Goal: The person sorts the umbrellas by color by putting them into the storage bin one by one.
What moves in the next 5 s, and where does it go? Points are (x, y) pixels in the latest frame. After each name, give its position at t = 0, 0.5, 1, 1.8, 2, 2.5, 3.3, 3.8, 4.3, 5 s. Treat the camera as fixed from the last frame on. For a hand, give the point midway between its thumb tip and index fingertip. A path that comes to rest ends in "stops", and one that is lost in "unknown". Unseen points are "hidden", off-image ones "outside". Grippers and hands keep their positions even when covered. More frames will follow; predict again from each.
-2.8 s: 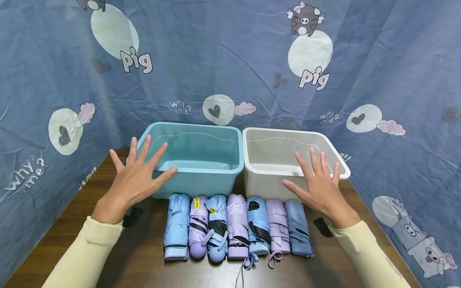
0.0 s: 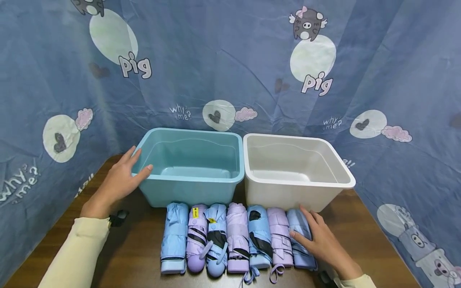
light blue folded umbrella: (302, 238) (302, 238) (301, 239) (307, 238) (307, 236) (307, 233) (307, 230) (300, 221) (287, 211) (272, 198)
right hand: (288, 217) (283, 223) (283, 226) (290, 223) (292, 222) (293, 219) (291, 215) (284, 206) (273, 196) (259, 184)

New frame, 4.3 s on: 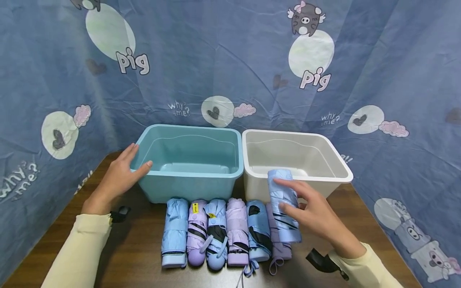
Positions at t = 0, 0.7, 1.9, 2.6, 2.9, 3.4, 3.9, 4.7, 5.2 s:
light blue folded umbrella: (285, 206) (271, 193) (243, 157) (216, 140) (202, 139) (181, 138) (172, 142) (171, 151) (168, 157)
right hand: (271, 192) (257, 180) (232, 144) (205, 127) (191, 127) (171, 126) (160, 130) (162, 141) (161, 149)

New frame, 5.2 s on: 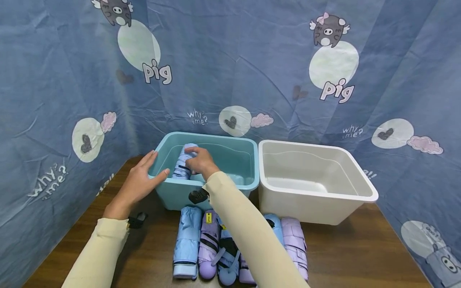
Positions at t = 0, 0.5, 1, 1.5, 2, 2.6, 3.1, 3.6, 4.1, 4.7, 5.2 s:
light blue folded umbrella: (185, 163) (184, 174) stops
right hand: (179, 155) (178, 154) (182, 150) (201, 152) (229, 160) (261, 167) (282, 184) (293, 198) (300, 207) (299, 220) (299, 226)

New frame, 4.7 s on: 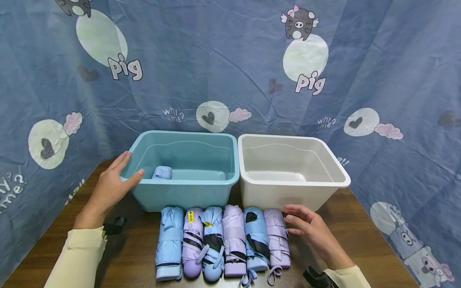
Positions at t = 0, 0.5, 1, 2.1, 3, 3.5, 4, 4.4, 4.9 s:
lavender folded umbrella: (277, 238) (277, 238) (277, 238) (278, 237) (290, 235) (294, 233) (296, 231) (295, 220) (294, 206)
right hand: (278, 211) (279, 217) (278, 221) (264, 222) (279, 220) (283, 218) (286, 214) (286, 205) (286, 189)

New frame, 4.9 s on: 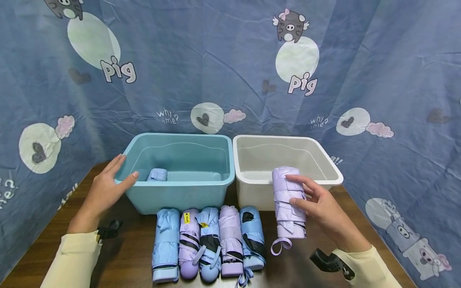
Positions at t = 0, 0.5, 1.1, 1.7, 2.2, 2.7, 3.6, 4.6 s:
lavender folded umbrella: (289, 203) (285, 186) (277, 165) (266, 155) (258, 152) (255, 158) (251, 162) (248, 164)
right hand: (281, 188) (278, 172) (271, 152) (262, 143) (255, 141) (250, 148) (243, 154) (238, 160)

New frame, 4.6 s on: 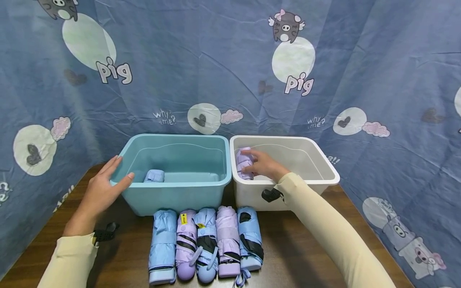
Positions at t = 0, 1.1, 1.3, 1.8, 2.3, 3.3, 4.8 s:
lavender folded umbrella: (245, 165) (254, 176) stops
right hand: (234, 161) (238, 163) (238, 162) (238, 154) (243, 153) (255, 155) (262, 192)

